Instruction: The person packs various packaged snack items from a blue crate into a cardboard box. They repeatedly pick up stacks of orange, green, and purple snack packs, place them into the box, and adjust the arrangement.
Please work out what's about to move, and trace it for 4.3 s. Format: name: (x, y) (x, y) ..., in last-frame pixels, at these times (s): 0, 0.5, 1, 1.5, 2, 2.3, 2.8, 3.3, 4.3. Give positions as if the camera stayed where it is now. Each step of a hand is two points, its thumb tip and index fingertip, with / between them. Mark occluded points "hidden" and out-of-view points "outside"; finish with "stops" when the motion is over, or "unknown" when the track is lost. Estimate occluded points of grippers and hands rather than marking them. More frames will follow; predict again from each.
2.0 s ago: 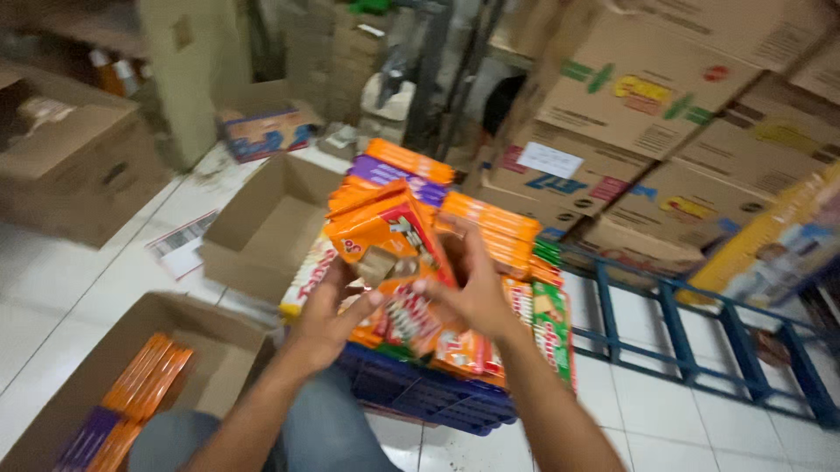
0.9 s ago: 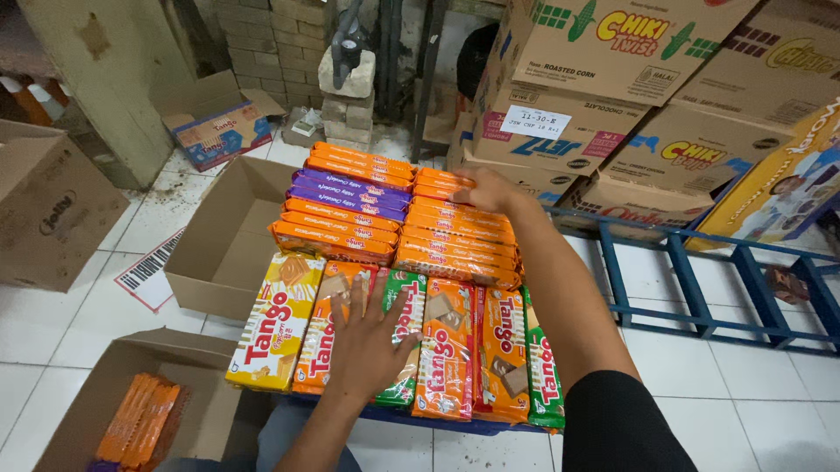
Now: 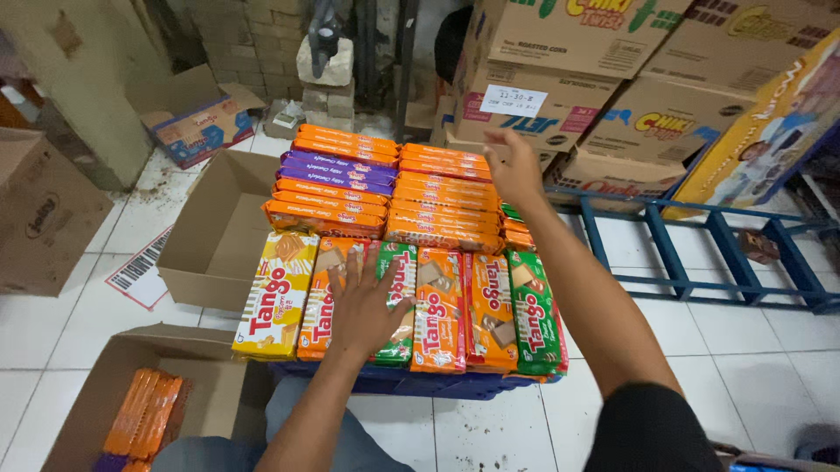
stack of orange Tango wafer packs: hidden hidden outside outside outside outside outside (6, 442) (547, 198)
left hand: (415, 299)/(395, 261) (214, 405)/(196, 377) outside outside outside outside outside outside (473, 344)/(473, 301)
right hand: (489, 150)/(485, 136) (338, 447)/(328, 440) outside/(97, 470) (148, 411)/(137, 403) (107, 430)/(96, 416) (92, 438)/(89, 417) (105, 435)/(99, 419) outside/(39, 418) (557, 194)/(554, 195)

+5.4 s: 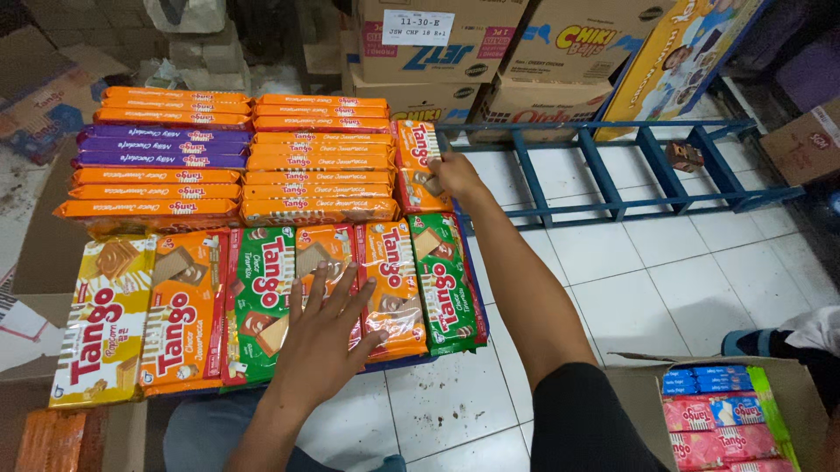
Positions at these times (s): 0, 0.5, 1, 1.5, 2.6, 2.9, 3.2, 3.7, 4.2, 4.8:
left hand: (382, 334)/(373, 282) (380, 335)/(373, 282) (384, 333)/(370, 287) (385, 334)/(373, 288) outside outside outside outside outside outside
right hand: (428, 157)/(428, 168) (428, 165)/(431, 170) (451, 184)/(459, 183) (433, 291)/(452, 266) outside outside outside outside outside outside

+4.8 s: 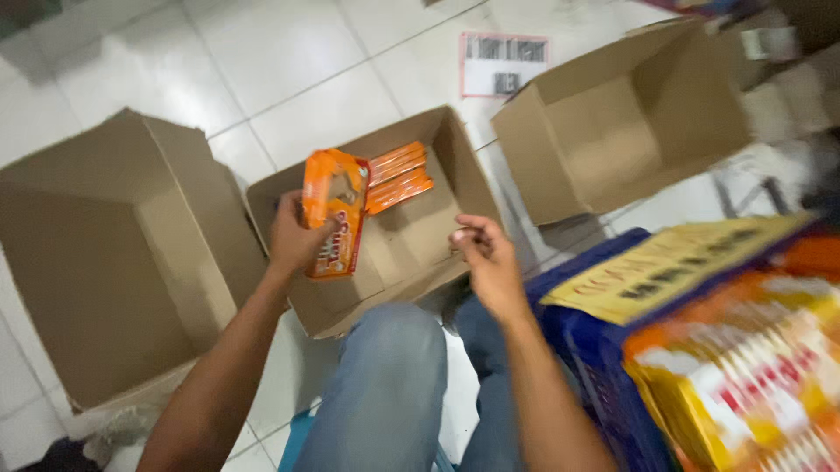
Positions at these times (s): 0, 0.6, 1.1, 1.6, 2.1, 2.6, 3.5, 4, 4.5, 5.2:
stack of orange Tango wafer packs: (335, 212) outside outside outside outside outside outside stops
left hand: (340, 222)/(309, 197) outside/(682, 433) outside outside outside outside outside outside outside outside
right hand: (458, 238)/(460, 219) outside outside outside outside outside outside outside outside outside

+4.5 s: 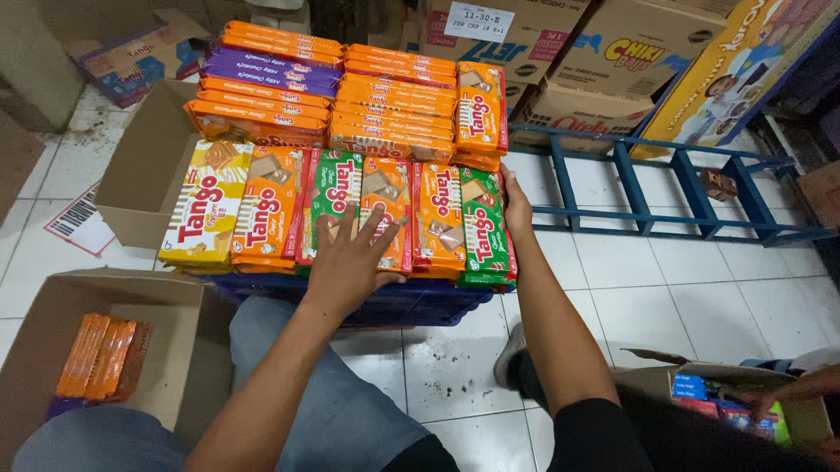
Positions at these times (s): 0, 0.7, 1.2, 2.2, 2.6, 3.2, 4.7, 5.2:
stack of orange Tango wafer packs: (115, 358) (115, 358) (115, 358) (115, 358) (118, 350) (132, 355) (195, 165) (196, 165)
left hand: (402, 280)/(396, 225) (306, 283)/(262, 235) (285, 268)/(257, 222) (79, 419)/(61, 417) (135, 384)/(104, 369) (143, 362)/(138, 380) (171, 172)/(181, 168) (138, 184)/(154, 166)
right hand: (509, 173)/(496, 161) (529, 202)/(524, 189) (455, 265)/(469, 234) (79, 357)/(58, 348) (97, 339)/(90, 324) (92, 340)/(88, 329) (180, 241)/(193, 170) (185, 239)/(199, 169)

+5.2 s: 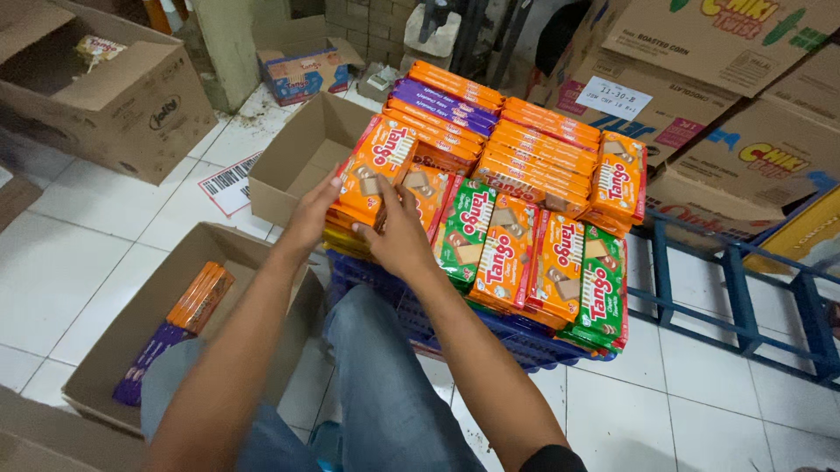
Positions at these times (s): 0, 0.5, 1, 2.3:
left hand: (347, 176)/(348, 164) (328, 189)/(337, 183) (331, 193)/(333, 185) (164, 360)/(175, 366)
right hand: (353, 227)/(380, 175) (397, 262)/(401, 221) (400, 259)/(404, 219) (200, 278)/(207, 278)

